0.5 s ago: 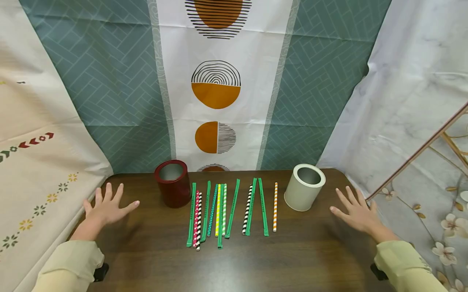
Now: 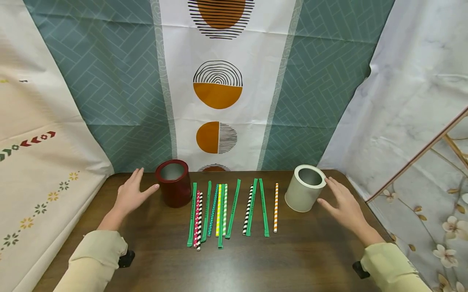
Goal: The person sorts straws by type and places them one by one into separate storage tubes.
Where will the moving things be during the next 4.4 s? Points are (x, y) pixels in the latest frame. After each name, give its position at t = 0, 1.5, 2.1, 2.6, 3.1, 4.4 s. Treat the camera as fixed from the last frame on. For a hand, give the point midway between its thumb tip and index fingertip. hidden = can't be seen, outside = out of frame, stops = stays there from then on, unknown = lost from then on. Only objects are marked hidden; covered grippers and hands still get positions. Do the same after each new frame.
orange and white striped straw: (276, 208) (276, 208) (271, 205) (272, 206) (271, 207) (241, 175)
right hand: (320, 190) (274, 200) (271, 194) (270, 196) (269, 196) (243, 162)

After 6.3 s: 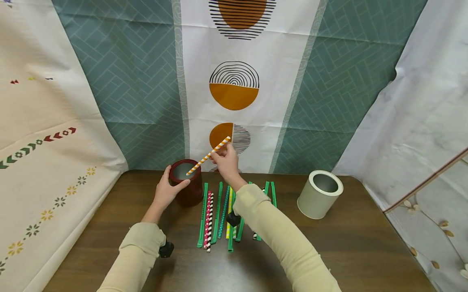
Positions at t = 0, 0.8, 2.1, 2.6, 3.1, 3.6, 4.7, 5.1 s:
orange and white striped straw: (208, 156) (200, 167) (191, 176) stops
right hand: (211, 150) (202, 161) (231, 174) (248, 181) (258, 187) (259, 189) (250, 197) (250, 199)

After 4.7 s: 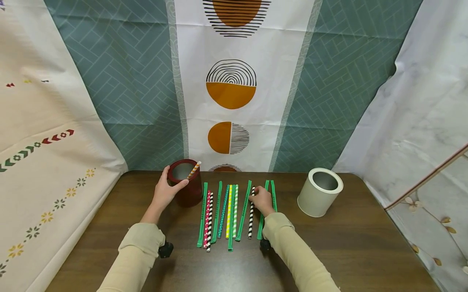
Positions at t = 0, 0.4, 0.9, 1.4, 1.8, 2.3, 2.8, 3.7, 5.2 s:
black and white striped straw: (252, 213) (253, 213) (254, 213) (254, 210) (246, 205) (232, 185) (225, 168) (215, 154) (198, 167)
right hand: (249, 196) (249, 198) (250, 197) (251, 192) (246, 185) (237, 168) (233, 153) (225, 144) (204, 160)

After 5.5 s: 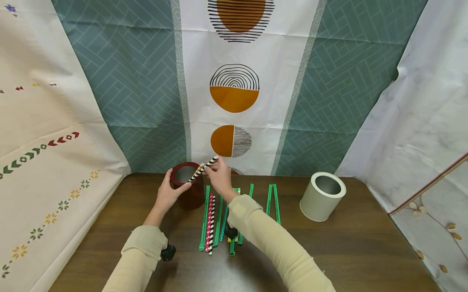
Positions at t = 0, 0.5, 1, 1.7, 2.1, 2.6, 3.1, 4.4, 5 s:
green and white striped straw: (238, 215) (238, 215) (238, 215) (238, 215) (238, 215) (238, 215) (238, 214) (245, 215) (240, 201)
right hand: (204, 165) (207, 172) (221, 173) (236, 184) (238, 189) (236, 194) (236, 198) (239, 200) (238, 185)

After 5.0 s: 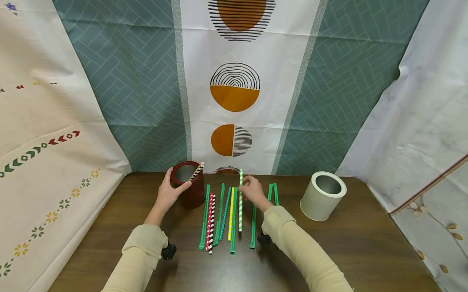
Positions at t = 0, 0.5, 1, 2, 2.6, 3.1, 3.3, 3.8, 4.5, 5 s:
green and white striped straw: (241, 200) (235, 185) (230, 171) (218, 154) (215, 158) (208, 161) (205, 164) (201, 169) (192, 178) (192, 178)
right hand: (238, 184) (236, 170) (234, 158) (224, 144) (220, 151) (212, 154) (210, 157) (205, 162) (206, 170) (218, 173)

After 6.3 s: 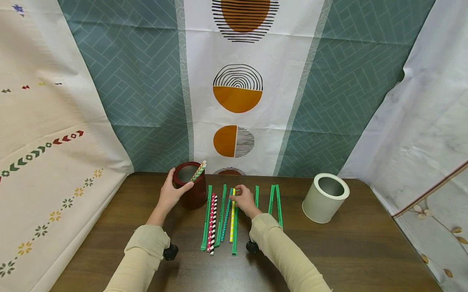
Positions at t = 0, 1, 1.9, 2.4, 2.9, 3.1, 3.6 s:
yellow straw: (233, 216) (228, 216) (235, 218) (237, 216) (235, 208) (235, 204) (232, 189)
green wrapped straw: (235, 221) (236, 223) (243, 227) stops
right hand: (230, 192) (227, 199) (229, 205) (230, 202) (229, 191) (230, 187) (230, 172)

